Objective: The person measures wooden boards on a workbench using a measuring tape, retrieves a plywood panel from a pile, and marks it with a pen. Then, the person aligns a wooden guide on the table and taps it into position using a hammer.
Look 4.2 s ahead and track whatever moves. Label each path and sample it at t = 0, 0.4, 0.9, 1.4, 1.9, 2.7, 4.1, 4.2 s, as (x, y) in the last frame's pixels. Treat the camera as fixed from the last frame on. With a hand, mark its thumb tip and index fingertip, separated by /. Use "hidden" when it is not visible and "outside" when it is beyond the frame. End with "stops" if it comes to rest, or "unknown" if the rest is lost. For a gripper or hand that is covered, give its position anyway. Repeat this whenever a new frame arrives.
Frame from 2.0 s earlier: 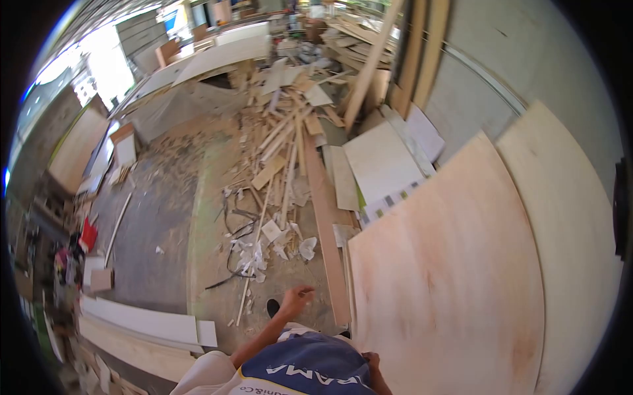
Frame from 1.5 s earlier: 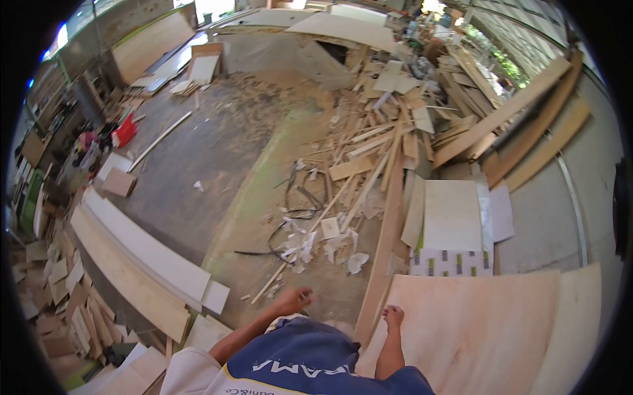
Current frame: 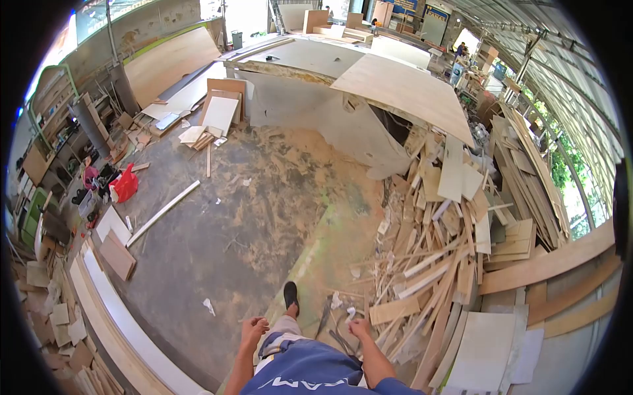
large pale plywood sheet: (405, 93) (405, 93) (405, 93) (405, 93) (405, 93) (390, 92) (377, 86) (376, 84)
left hand: (264, 319)/(266, 319) (268, 192)/(269, 194) (288, 149)/(288, 152) (279, 128)/(279, 132) (320, 92)/(320, 95) (322, 86)/(323, 88) (278, 55)/(275, 54) (275, 57)/(272, 55)
right hand: (350, 323)/(350, 326) (348, 279)/(347, 283) (349, 220)/(350, 224) (338, 143)/(338, 145) (350, 146)/(348, 148) (392, 112)/(392, 118) (339, 95)/(340, 99) (339, 94)/(339, 97)

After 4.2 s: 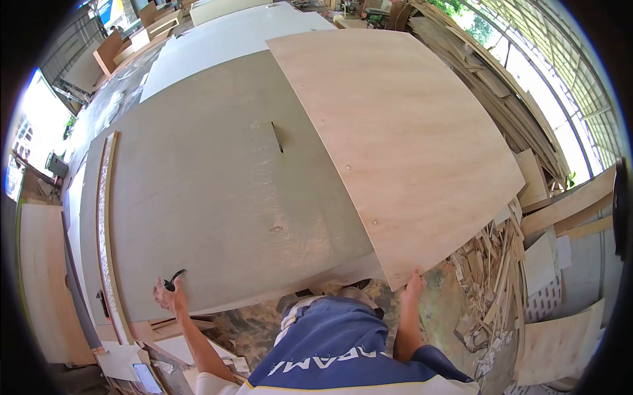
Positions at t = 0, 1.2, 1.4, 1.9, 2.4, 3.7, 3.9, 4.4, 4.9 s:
black tape measure with yellow blade: (169, 285) (391, 266) (407, 257) (417, 270) (444, 336) (345, 157) (341, 156) (391, 251) (394, 300)
large pale plywood sheet: (393, 143) (408, 149) stops
left hand: (175, 281)/(161, 281) (392, 264)/(387, 260) (404, 250)/(412, 256) (426, 267)/(419, 262) (365, 156)/(362, 158) (354, 185)/(341, 169) (353, 187)/(341, 168) (352, 184)/(340, 169) (357, 188)/(347, 170)
right hand: (417, 267)/(414, 268) (387, 272)/(397, 256) (409, 267)/(423, 251) (424, 279)/(425, 266) (425, 343)/(429, 340) (338, 144)/(340, 151) (335, 142)/(338, 149) (387, 244)/(389, 241) (395, 298)/(400, 291)

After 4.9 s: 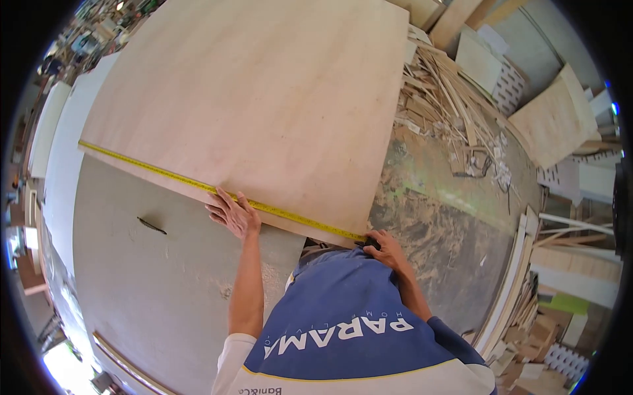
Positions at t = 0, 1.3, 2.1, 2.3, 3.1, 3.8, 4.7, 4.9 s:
black tape measure with yellow blade: (371, 242) (373, 248) (371, 248) (372, 248) (372, 242) (397, 238) (338, 356) (339, 375)
left hand: (240, 193)/(217, 189) (239, 196)/(215, 193) (240, 196)/(215, 194) (238, 197)/(214, 195) (221, 178)/(221, 174) (360, 223)/(359, 219) (326, 363)/(331, 353) (326, 379)/(329, 374)
right hand: (368, 248)/(367, 235) (367, 254)/(367, 240) (366, 255)/(365, 240) (368, 253)/(367, 240) (367, 240)/(362, 233) (389, 234)/(381, 233) (334, 359)/(324, 354) (341, 378)/(327, 377)

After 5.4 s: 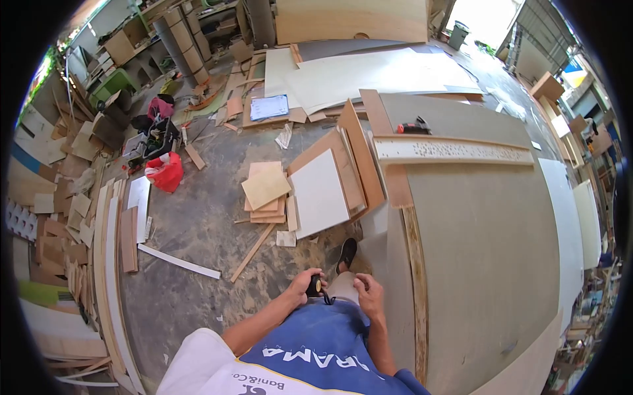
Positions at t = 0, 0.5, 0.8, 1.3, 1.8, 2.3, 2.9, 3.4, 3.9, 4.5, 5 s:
black tape measure with yellow blade: (315, 285) (340, 214) (323, 208) (288, 196) (301, 169) (349, 160) (363, 159) (363, 148) (359, 164) (342, 336) outside
claw hammer with red and black handle: (413, 127) (413, 127) (413, 129) (414, 131) (445, 143) (451, 281) (453, 289) stops
left hand: (319, 269)/(322, 275) (342, 199)/(344, 204) (325, 194)/(327, 197) (285, 183)/(289, 187) (308, 159)/(309, 163) (360, 150)/(359, 154) (376, 149)/(371, 136) (375, 141)/(375, 135) (369, 155)/(367, 155) (351, 343)/(354, 336) outside
right hand: (358, 280)/(359, 275) (410, 148)/(416, 139) (406, 126)/(418, 121) (403, 124)/(417, 125) (441, 142)/(446, 137) (444, 273)/(453, 275) (447, 279)/(456, 285) (446, 282)/(460, 289) (412, 317)/(416, 318) (355, 354)/(354, 352) outside

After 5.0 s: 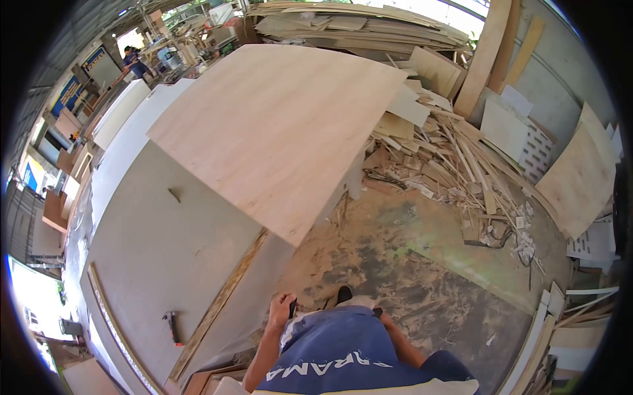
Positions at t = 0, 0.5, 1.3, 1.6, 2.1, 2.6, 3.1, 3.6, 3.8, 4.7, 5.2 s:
black tape measure with yellow blade: (292, 308) (353, 237) (371, 134) (376, 120) (330, 159) (327, 168) (327, 172) stops
black and silver pen: hidden hidden (393, 130) (391, 111) (410, 79) (410, 72) (362, 110) (355, 137) (355, 139) (355, 140) (358, 114)
left hand: (293, 295)/(296, 298) (361, 227)/(362, 231) (381, 134)/(368, 125) (381, 117)/(372, 115) (336, 155)/(334, 160) (330, 167)/(328, 173) (332, 168)/(330, 173) stops
right hand: (371, 312)/(369, 308) (395, 295)/(396, 297) (382, 132)/(380, 133) (385, 114)/(386, 114) (404, 78)/(409, 82) (405, 73)/(410, 76) (356, 107)/(355, 115) (349, 142)/(349, 144) (349, 144)/(349, 147) (349, 145)/(350, 147) (351, 114)/(347, 118)

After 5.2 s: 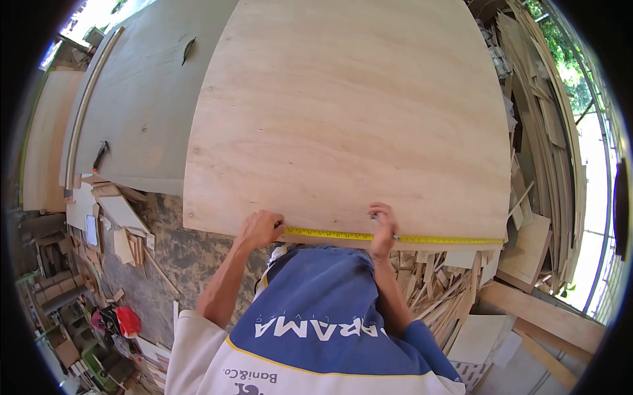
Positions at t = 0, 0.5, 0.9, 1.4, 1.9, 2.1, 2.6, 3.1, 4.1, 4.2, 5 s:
black tape measure with yellow blade: (277, 225) (293, 226) (312, 229) (305, 224) (368, 235) (364, 236) (367, 243) (367, 243) (351, 246) (346, 250) (202, 310)
black and silver pen: (385, 226) (446, 240) (356, 198) hidden hidden hidden hidden hidden (343, 239) (330, 241) (219, 260)
large pale plywood sheet: (348, 123) (348, 123) (348, 123) (348, 123) (348, 123) (348, 123) (348, 123) (349, 118) (360, 86) stops
left hand: (280, 227)/(281, 225) (299, 227)/(297, 225) (319, 217)/(324, 217) (283, 213)/(294, 215) (274, 223)/(278, 229) (268, 220)/(272, 227) (267, 220)/(263, 230) (267, 220)/(264, 230) (335, 237)/(338, 235) (327, 241)/(333, 239) (188, 303)/(196, 297)
right hand: (383, 215)/(373, 211) (450, 229)/(442, 228) (342, 193)/(339, 194) (299, 235)/(302, 212) (363, 244)/(363, 224) (360, 244)/(359, 224) (362, 252)/(363, 232) (362, 251)/(364, 231) (342, 258)/(353, 234) (335, 262)/(347, 238) (218, 266)/(220, 265)

